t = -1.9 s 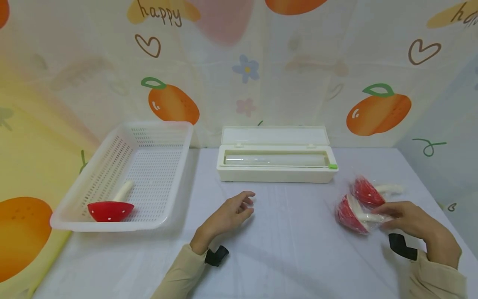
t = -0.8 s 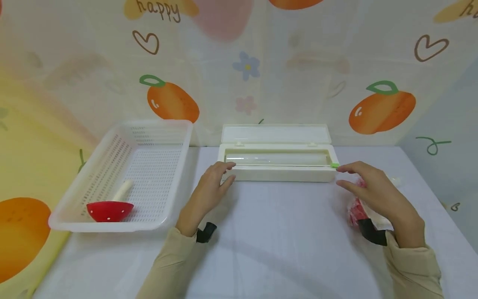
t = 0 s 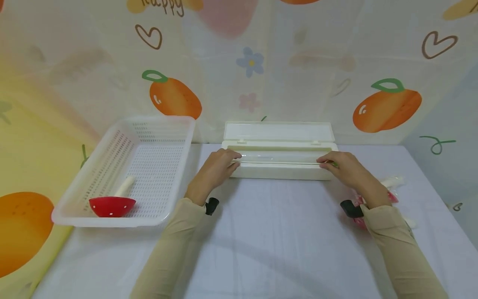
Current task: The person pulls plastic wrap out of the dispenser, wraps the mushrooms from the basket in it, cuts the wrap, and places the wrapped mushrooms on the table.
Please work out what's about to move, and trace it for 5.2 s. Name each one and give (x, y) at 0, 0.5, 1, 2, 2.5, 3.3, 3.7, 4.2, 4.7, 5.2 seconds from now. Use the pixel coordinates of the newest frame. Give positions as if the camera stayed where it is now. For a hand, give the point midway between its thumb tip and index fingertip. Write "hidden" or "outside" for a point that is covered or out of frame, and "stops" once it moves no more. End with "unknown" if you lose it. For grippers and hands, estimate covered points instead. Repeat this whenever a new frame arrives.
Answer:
clear plastic wrap sheet: (279, 159) (279, 159) (279, 158) (281, 157) (281, 155) (280, 156) (281, 154) (282, 151) (284, 150) (285, 149)
left hand: (236, 162) (238, 161) (236, 156) (234, 153) (235, 150) (233, 154) (232, 149) (232, 147) (232, 142) (232, 139)
right hand: (313, 164) (314, 163) (315, 159) (320, 154) (321, 151) (319, 153) (321, 151) (325, 148) (329, 143) (333, 141)

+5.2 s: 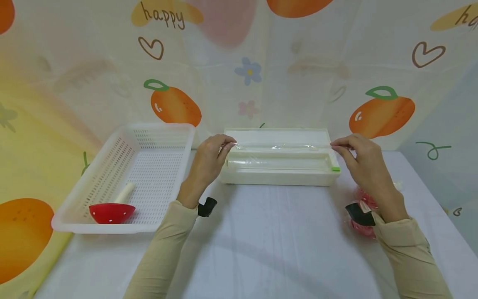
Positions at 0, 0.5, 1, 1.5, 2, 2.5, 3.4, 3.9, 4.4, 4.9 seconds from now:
clear plastic wrap sheet: (282, 154) (283, 153) (283, 148) (282, 142) (282, 139) (282, 136) (281, 136) (279, 139) (280, 145) (280, 151)
left hand: (230, 145) (231, 143) (230, 137) (229, 128) (229, 125) (230, 121) (229, 119) (229, 125) (230, 137) (230, 145)
right hand: (329, 146) (331, 146) (330, 138) (329, 129) (329, 125) (330, 121) (326, 118) (324, 123) (325, 142) (325, 149)

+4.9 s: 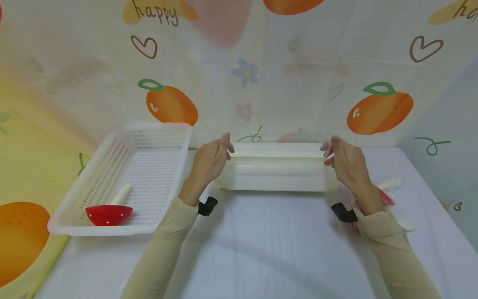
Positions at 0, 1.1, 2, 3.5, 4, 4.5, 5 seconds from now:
white plastic wrap dispenser: (276, 169) (276, 179) (276, 179) (274, 189) (272, 192) stops
clear plastic wrap sheet: (278, 149) (277, 167) (276, 165) (276, 171) stops
left hand: (227, 144) (224, 171) (223, 174) (219, 170) (218, 169) (217, 165) (220, 164)
right hand: (323, 147) (320, 169) (318, 167) (323, 168) stops

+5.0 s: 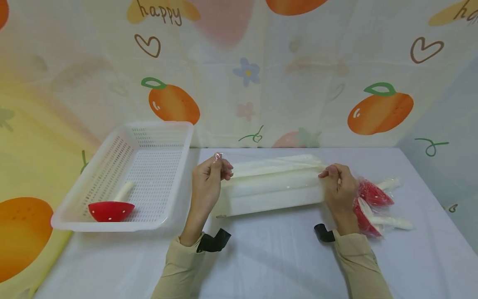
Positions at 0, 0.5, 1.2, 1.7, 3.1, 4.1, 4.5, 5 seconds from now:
clear plastic wrap sheet: (274, 169) (276, 177) (277, 178) (274, 182) (279, 222) (279, 240) stops
left hand: (221, 162) (223, 162) (223, 165) (213, 181) (206, 244) (214, 281) (214, 277) (217, 270)
right hand: (323, 167) (328, 177) (324, 174) (325, 181) (359, 219) (344, 272) (333, 275) (324, 270)

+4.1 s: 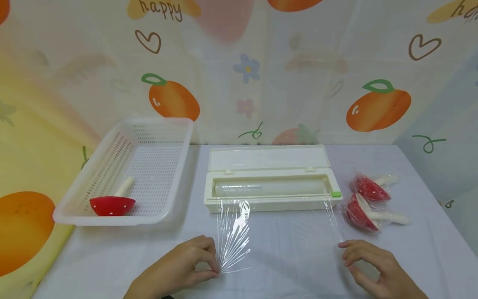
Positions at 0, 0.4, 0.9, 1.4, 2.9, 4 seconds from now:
red toy mushroom with white stem: (116, 201) (116, 201) (116, 201) (116, 201) (120, 199) (126, 191)
left hand: (214, 274) (214, 271) (217, 264) (212, 264) (126, 200) (120, 194)
right hand: (341, 265) (331, 268) (322, 263) (321, 258) (320, 253) (320, 253)

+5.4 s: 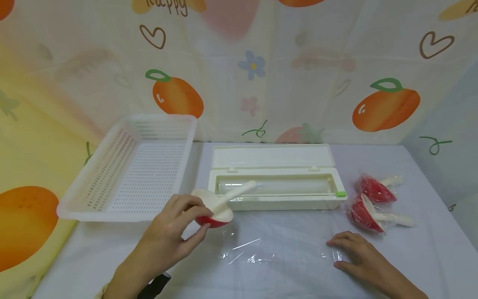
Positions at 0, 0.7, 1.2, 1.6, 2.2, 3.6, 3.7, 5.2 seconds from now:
clear plastic wrap sheet: (277, 237) (281, 237) (281, 237) (281, 236) (281, 235) (281, 223) (281, 220) (274, 207)
red toy mushroom with white stem: (218, 204) (267, 230) (266, 227) (265, 227) (267, 226) (265, 228) (265, 222) (270, 211)
left hand: (206, 219) (255, 245) (257, 240) (248, 239) (242, 247) (231, 245) (229, 243) (245, 205)
right hand: (324, 253) (325, 253) (323, 254) (320, 257) (312, 256) (314, 250) (314, 245) (287, 212)

